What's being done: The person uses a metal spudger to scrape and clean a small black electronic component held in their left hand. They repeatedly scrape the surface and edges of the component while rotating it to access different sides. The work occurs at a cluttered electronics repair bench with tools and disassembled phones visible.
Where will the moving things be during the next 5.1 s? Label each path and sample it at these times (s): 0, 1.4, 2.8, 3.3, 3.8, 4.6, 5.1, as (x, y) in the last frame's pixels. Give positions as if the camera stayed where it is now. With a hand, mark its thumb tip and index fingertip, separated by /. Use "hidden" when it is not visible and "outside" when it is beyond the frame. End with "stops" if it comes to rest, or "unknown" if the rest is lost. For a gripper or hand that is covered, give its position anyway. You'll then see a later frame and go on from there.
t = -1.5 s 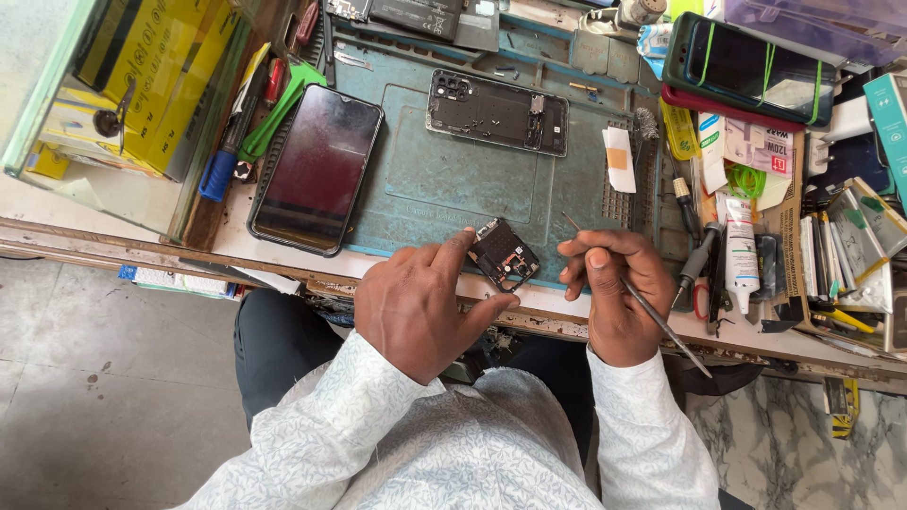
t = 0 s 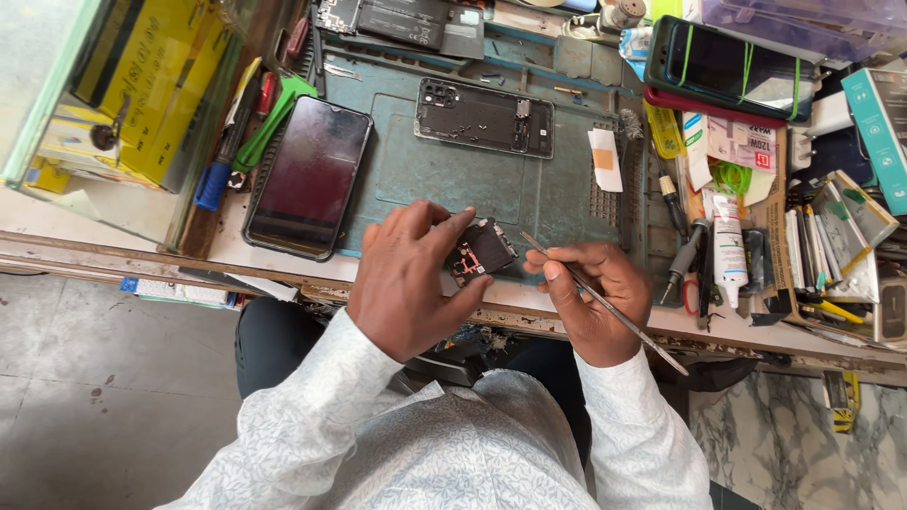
metal spudger: (605, 303) (584, 312) (579, 313) (574, 311) (574, 308) (567, 299) (570, 296)
right hand: (549, 267)/(554, 255) (520, 283)/(522, 274) (516, 279)/(521, 271) (515, 277)/(518, 267) (515, 275)/(516, 265) (504, 267)/(508, 255) (506, 265)/(510, 256)

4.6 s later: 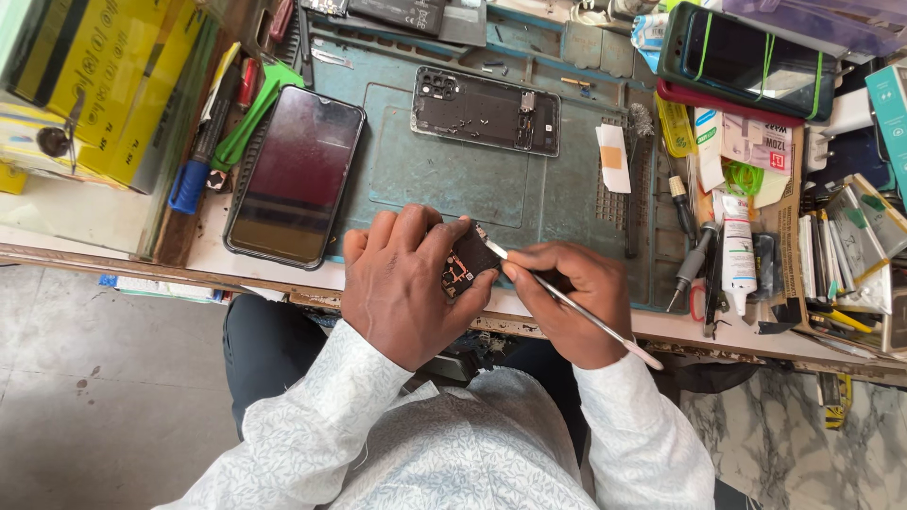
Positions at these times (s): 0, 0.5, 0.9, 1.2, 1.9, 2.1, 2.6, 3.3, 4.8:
square black phone motherboard: (466, 261) (466, 257) (469, 259) (471, 257) (493, 251) (497, 253) (475, 247) (471, 249) (513, 272)
left hand: (486, 281)/(464, 223) (487, 278)/(464, 220) (489, 280)/(467, 222) (498, 270)/(475, 224) (475, 246)/(476, 235) (479, 236)/(480, 225) (503, 369)/(473, 323) (473, 295)/(443, 225) (476, 299)/(482, 221)
right hand: (508, 270)/(513, 258) (510, 267)/(515, 259) (520, 262)/(522, 251) (524, 265)/(527, 253) (517, 262)/(521, 257) (519, 261)/(523, 254) (524, 258)/(526, 252) (524, 263)/(518, 249) (532, 284)/(544, 272)

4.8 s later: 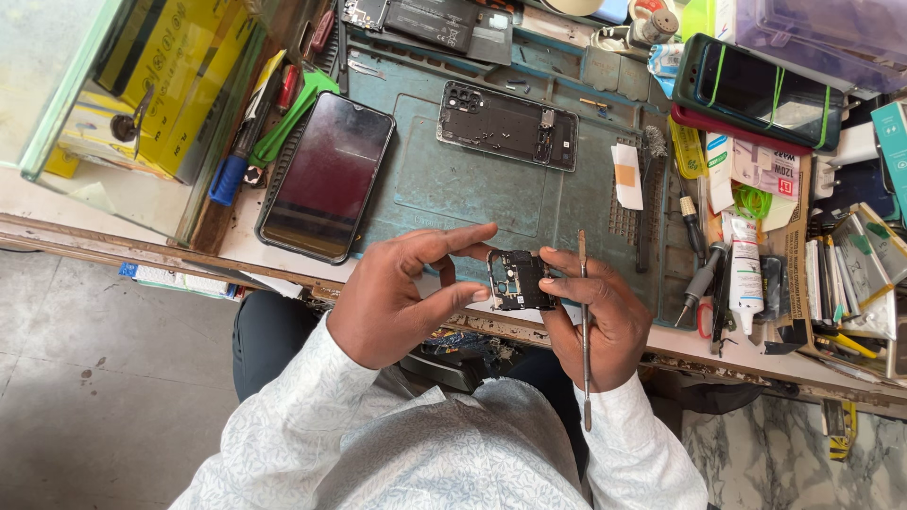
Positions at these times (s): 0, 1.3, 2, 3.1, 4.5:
metal spudger: (584, 330) (589, 324) (601, 310) (602, 314) (616, 320)
left hand: (483, 302)/(493, 228) (483, 274)/(490, 244) (493, 319)/(499, 308) (499, 319)/(504, 306) (482, 269)/(497, 205)
right hand: (537, 293)/(549, 281) (535, 291)/(553, 278) (530, 297)/(562, 262) (542, 278)/(557, 265) (559, 274)/(574, 264)

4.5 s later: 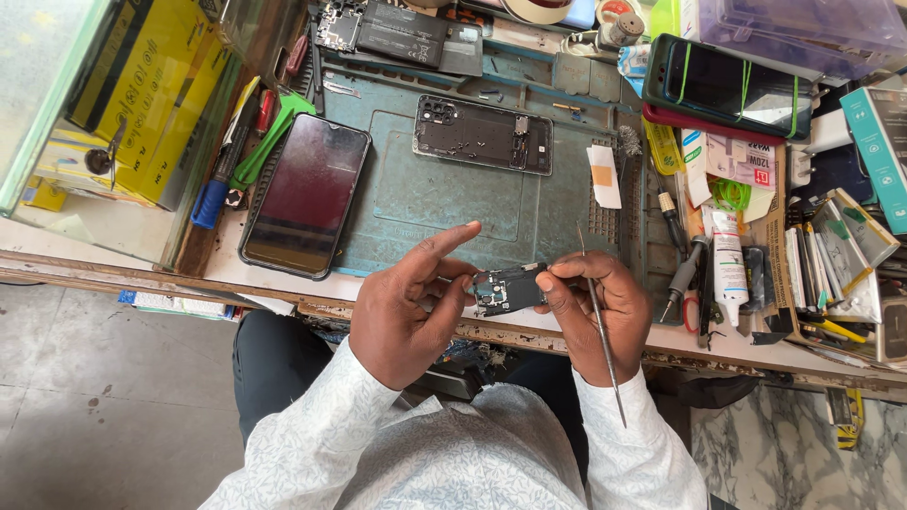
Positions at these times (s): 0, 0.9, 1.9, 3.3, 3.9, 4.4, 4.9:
metal spudger: (601, 324) (625, 316) (611, 323) (636, 330) (632, 335) (611, 323) (609, 329)
square black phone motherboard: (510, 289) (528, 274) (506, 269) (512, 276) (532, 268) (551, 270) (548, 279)
left hand: (465, 284)/(475, 221) (526, 308)/(526, 233) (510, 307)/(501, 236) (517, 320)/(510, 239) (495, 296)/(529, 258) (507, 294)/(535, 243) (517, 304)/(537, 251)
right hand: (542, 282)/(556, 272) (567, 282)/(581, 272) (552, 297)/(576, 281) (619, 285)/(602, 304) (595, 301)/(597, 287) (564, 288)/(559, 261) (555, 282)/(549, 267)

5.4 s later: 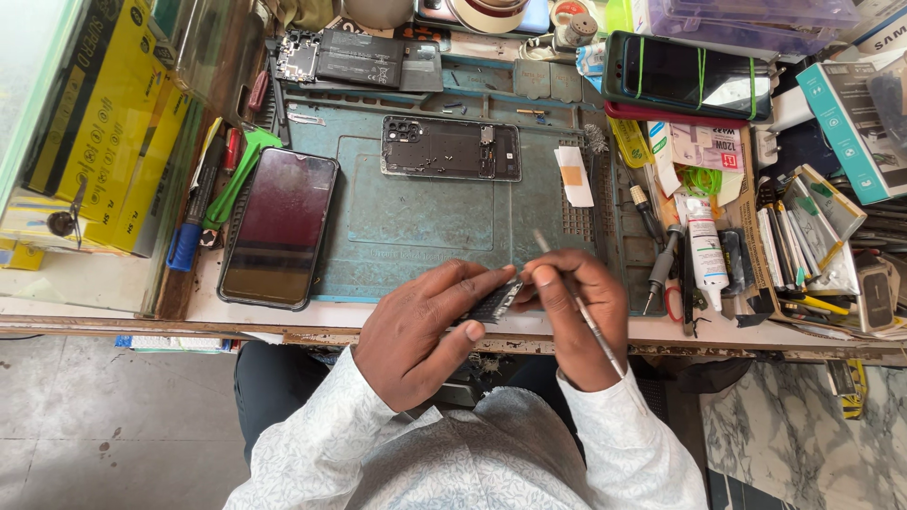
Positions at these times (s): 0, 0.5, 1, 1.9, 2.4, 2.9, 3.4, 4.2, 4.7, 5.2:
metal spudger: (588, 317) (603, 314) (597, 317) (585, 326) (568, 332) (570, 334) (547, 329) stops
square black phone motherboard: (493, 300) (455, 172) (425, 129) (372, 134) stops
small narrow circuit board: (488, 152) (488, 152) (488, 152) hidden hidden (498, 172) (484, 279) (476, 286) (478, 279) (474, 266)
left hand: (483, 324)/(506, 259) (433, 201)/(425, 145) (411, 148)/(398, 106) (483, 150)/(456, 124) (465, 136)/(466, 127) (500, 184)/(487, 153) (477, 275)/(483, 270) (457, 288)/(465, 279) (461, 296)/(461, 272) (446, 286)/(447, 250)
right hand: (540, 274)/(530, 271) (560, 268)/(551, 264) (551, 271)/(543, 270) (540, 275)/(533, 272) (520, 281)/(514, 279) (530, 284)/(525, 274) (495, 293)/(501, 268) (506, 291)/(496, 274) (495, 296)/(498, 262) (496, 287)/(502, 251)

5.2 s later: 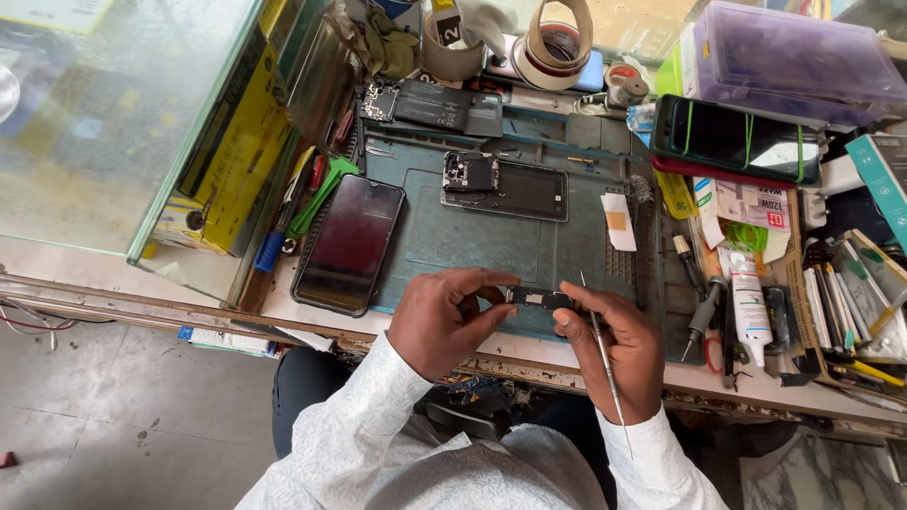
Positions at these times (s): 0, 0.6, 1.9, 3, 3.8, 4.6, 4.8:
small narrow circuit board: (537, 297) (523, 303) (527, 306) (536, 306) (537, 301) (512, 302) (510, 300)
left hand: (511, 312)/(514, 280) (515, 316)/(506, 284) (513, 319)/(512, 252) (513, 295)/(504, 310) (518, 319)/(519, 291) (508, 339)/(494, 292) (515, 353)/(493, 307)
right hand: (557, 318)/(564, 287) (541, 326)/(547, 298) (546, 334)/(554, 304) (557, 322)/(560, 288) (575, 306)/(574, 277) (556, 327)/(556, 309) (550, 329)/(548, 310)

